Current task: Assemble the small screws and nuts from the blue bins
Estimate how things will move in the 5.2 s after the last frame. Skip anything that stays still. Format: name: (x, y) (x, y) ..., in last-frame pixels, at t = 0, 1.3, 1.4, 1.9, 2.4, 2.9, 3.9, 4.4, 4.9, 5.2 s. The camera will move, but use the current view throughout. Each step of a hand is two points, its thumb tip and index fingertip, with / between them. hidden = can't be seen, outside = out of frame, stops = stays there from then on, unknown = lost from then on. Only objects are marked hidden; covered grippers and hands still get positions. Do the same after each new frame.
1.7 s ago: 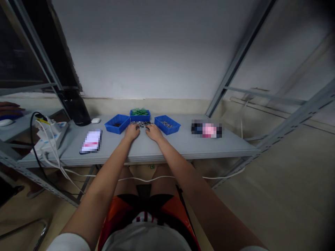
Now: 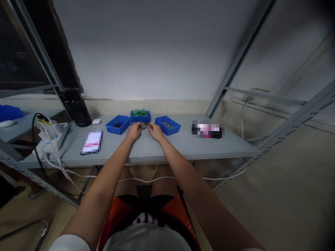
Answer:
right hand: (148, 127)/(146, 125) (145, 127)/(144, 128) (146, 126)/(145, 127) (147, 126)/(145, 127) (147, 127)/(145, 128) (147, 125)/(145, 126) (145, 129)/(143, 131) (149, 124)/(147, 124) (149, 126)/(146, 126) (145, 129)/(143, 130)

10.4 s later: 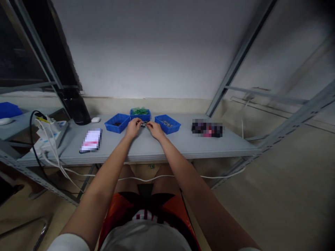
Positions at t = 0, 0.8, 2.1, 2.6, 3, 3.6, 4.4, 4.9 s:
small metal nut: (142, 122) (142, 122) (142, 123) (144, 123) (150, 121) hidden hidden hidden
left hand: (141, 122)/(142, 122) (141, 122)/(143, 122) (142, 124)/(143, 125) (142, 126)/(144, 128) (139, 124)/(141, 122) (137, 127)/(139, 124) (137, 123)/(139, 123) (136, 123)/(139, 123)
right hand: (147, 126)/(145, 125) (147, 125)/(145, 125) (148, 123)/(146, 124) (147, 122)/(146, 122) (152, 118)/(150, 119) (149, 126)/(147, 124) (148, 128)/(145, 127) (148, 128)/(146, 128)

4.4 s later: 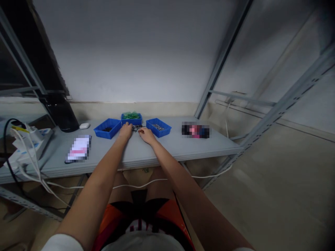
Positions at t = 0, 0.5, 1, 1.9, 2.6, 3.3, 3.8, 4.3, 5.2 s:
small metal nut: hidden hidden (132, 123) (134, 129) stops
left hand: (129, 128)/(131, 128) (128, 128)/(131, 128) (130, 126)/(134, 124) (134, 129)/(134, 129) (136, 128)/(136, 128) (136, 131)/(136, 132) stops

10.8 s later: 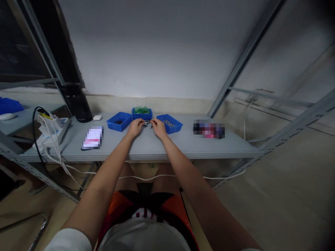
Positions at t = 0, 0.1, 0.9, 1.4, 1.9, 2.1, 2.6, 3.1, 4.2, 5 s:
small metal nut: (145, 122) (146, 123) (145, 123) (146, 123) (145, 122) (144, 122) (144, 122) (145, 122) (145, 123) (153, 118)
right hand: (151, 121)/(149, 122) (151, 120)/(149, 121) (147, 128)/(145, 129) (151, 120)/(149, 122) (151, 121)/(149, 122) (149, 125)/(147, 126) (150, 122)/(148, 123) (152, 121)/(149, 121) (149, 121)/(148, 121) (154, 117)/(154, 117)

